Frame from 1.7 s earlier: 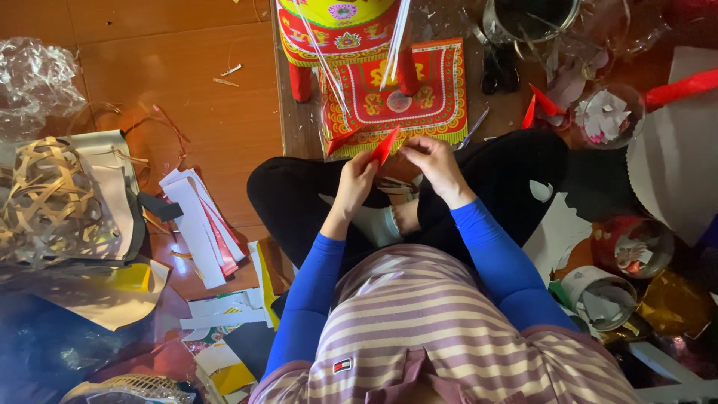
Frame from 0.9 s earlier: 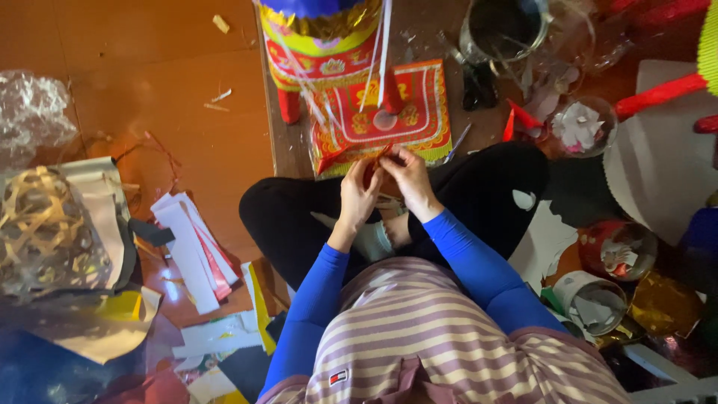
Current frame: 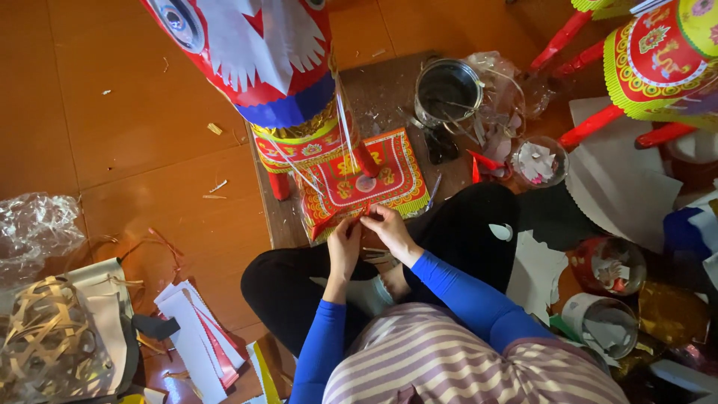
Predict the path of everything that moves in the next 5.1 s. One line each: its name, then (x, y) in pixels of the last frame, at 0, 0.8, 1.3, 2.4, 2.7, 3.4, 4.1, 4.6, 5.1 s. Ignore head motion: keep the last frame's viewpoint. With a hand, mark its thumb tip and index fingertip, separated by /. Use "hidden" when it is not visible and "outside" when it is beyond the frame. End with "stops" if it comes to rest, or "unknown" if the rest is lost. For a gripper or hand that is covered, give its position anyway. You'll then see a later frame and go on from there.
red paper cone: (357, 221) (360, 224) (362, 229) (360, 239) (368, 237) (303, 210) (317, 218) (319, 216) (321, 211)
red paper cone: (320, 224) (320, 224) (320, 224) (320, 224) (320, 224) (320, 224) (327, 221) (326, 217) (332, 216)
thin glue stick: (451, 119) (451, 119) (451, 119) (451, 119) (451, 119) (453, 115) (455, 112) (453, 103) (450, 106)
left hand: (359, 224)/(361, 220) (359, 231)/(363, 231) (360, 239)/(363, 233) (365, 245)/(356, 226) (370, 259)/(381, 246) (313, 235)/(317, 224) (337, 227)/(327, 221) (331, 222)/(327, 222) (344, 224)/(336, 221)
right hand: (357, 219)/(361, 219) (359, 225)/(364, 225) (360, 225)/(365, 227) (366, 220)/(366, 221) (365, 224)/(367, 227) (381, 217)/(382, 217) (461, 121)/(458, 120) (464, 129)/(465, 120) (461, 136)/(463, 125)

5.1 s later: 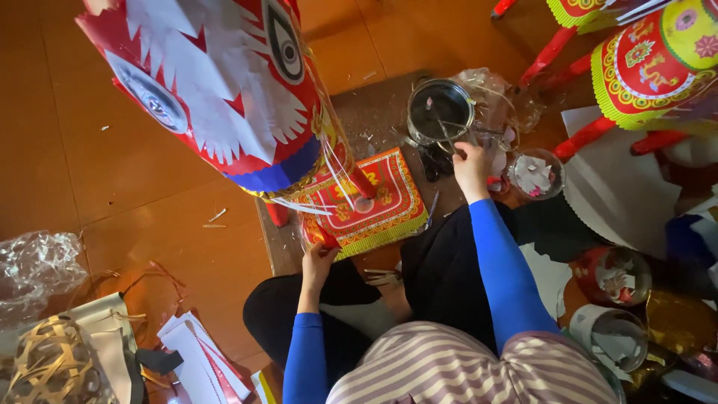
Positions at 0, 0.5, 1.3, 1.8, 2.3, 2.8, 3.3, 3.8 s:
thin glue stick: (441, 125) (438, 145) (433, 147) (425, 139) (414, 208) (358, 240) (360, 241) (351, 240)
left hand: (341, 247)/(334, 244) (342, 246)/(338, 243) (343, 246)/(340, 242) (343, 245)/(340, 242) (332, 231)/(334, 230) (326, 232)/(330, 232) (321, 233)/(329, 232) (315, 238)/(324, 234)
right hand: (454, 153)/(456, 142) (446, 161)/(442, 153) (443, 160)/(437, 158) (431, 158)/(427, 151) (427, 219)/(419, 215) (403, 247)/(389, 240) (406, 246)/(391, 242) (396, 242)/(386, 237)

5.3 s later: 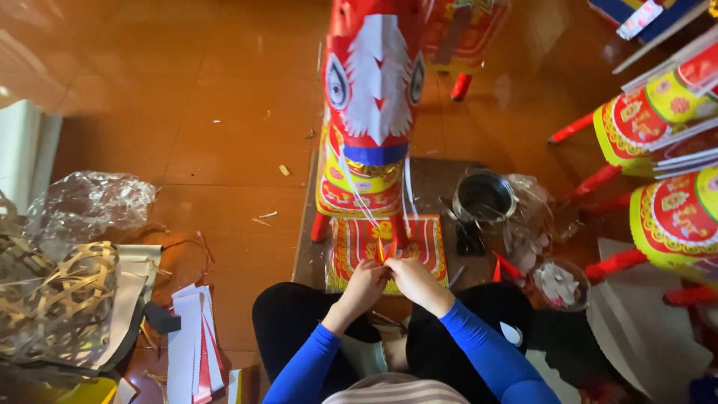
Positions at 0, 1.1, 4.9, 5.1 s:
right hand: (391, 271)/(383, 265) outside unknown

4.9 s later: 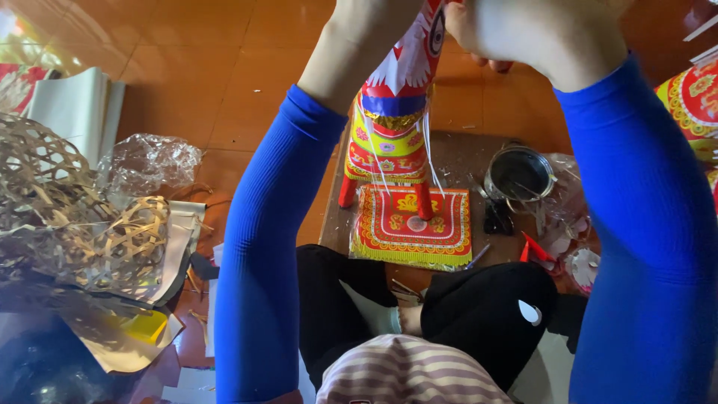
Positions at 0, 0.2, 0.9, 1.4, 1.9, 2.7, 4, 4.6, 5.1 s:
pink paper flower: hidden hidden hidden hidden hidden (592, 292) (600, 276) (595, 281) (596, 286)
bunch of pink paper flowers: hidden hidden hidden hidden hidden (593, 291) (602, 277) (597, 281) (597, 286)

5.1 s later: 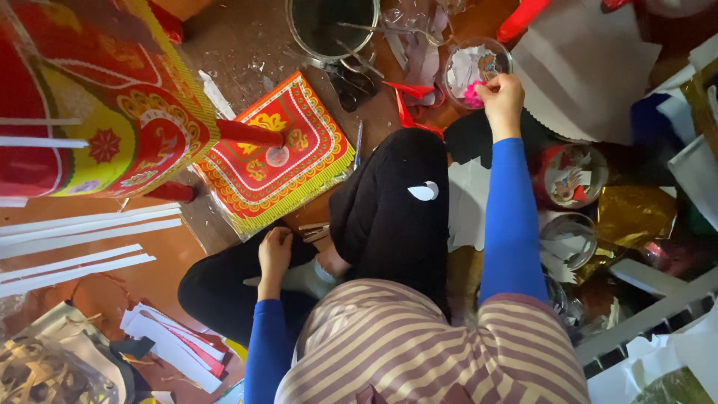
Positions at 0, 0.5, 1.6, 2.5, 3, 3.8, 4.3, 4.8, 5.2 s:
thin glue stick: (359, 59) (359, 59) (359, 59) (339, 65) (328, 68) (283, 128) (280, 223) (277, 220) (277, 194)
pink paper flower: (475, 92) (359, 166) (472, 91) (276, 177) (260, 194) (222, 215) (238, 211) (244, 208) (249, 209)
bunch of pink paper flowers: (473, 97) (372, 177) (470, 95) (462, 98) stops
left hand: (290, 235)/(289, 232) (349, 194)/(327, 159) (313, 201)/(312, 184) (282, 183)/(284, 179) (263, 197)/(262, 189) (226, 220)/(222, 211) (241, 220)/(232, 201) (244, 218)/(243, 203) (244, 219)/(243, 204)
right hand: (474, 83)/(484, 89) (372, 163)/(379, 161) (478, 76)/(485, 79) (287, 144)/(289, 150) (343, 97)/(340, 76) (300, 143)/(291, 145) (316, 229)/(308, 224) (313, 228)/(306, 222) (320, 215)/(311, 207)

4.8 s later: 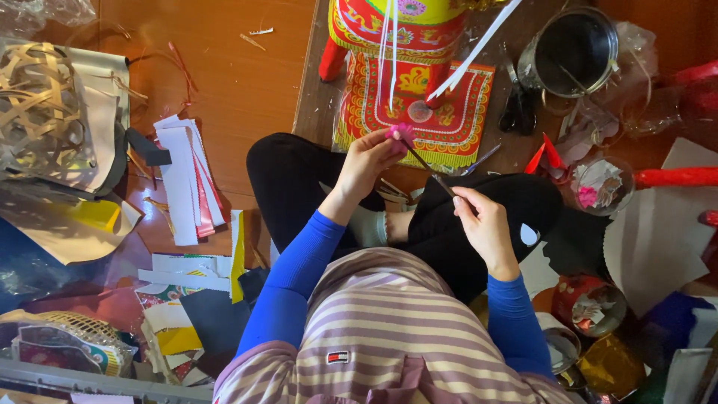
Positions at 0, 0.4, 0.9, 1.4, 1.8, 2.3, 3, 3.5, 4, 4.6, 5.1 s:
thin glue stick: (427, 167) (450, 149) (444, 165) hidden hidden hidden hidden hidden hidden hidden hidden
pink paper flower: (399, 134) (402, 138) (402, 133) (427, 136) (455, 160) (464, 206) (463, 154) hidden hidden hidden hidden
left hand: (394, 141)/(399, 129) (392, 142)/(398, 130) (395, 140)/(400, 129) (414, 142)/(425, 133) (437, 162)/(455, 151) (469, 256)/(476, 158) (442, 142)/(429, 127) unknown
right hand: (457, 197)/(451, 188) (473, 193)/(467, 182) (474, 196)/(469, 187) (554, 110)/(565, 83) (474, 169)/(455, 175) (482, 218)/(481, 199) (455, 191)/(610, 27) unknown

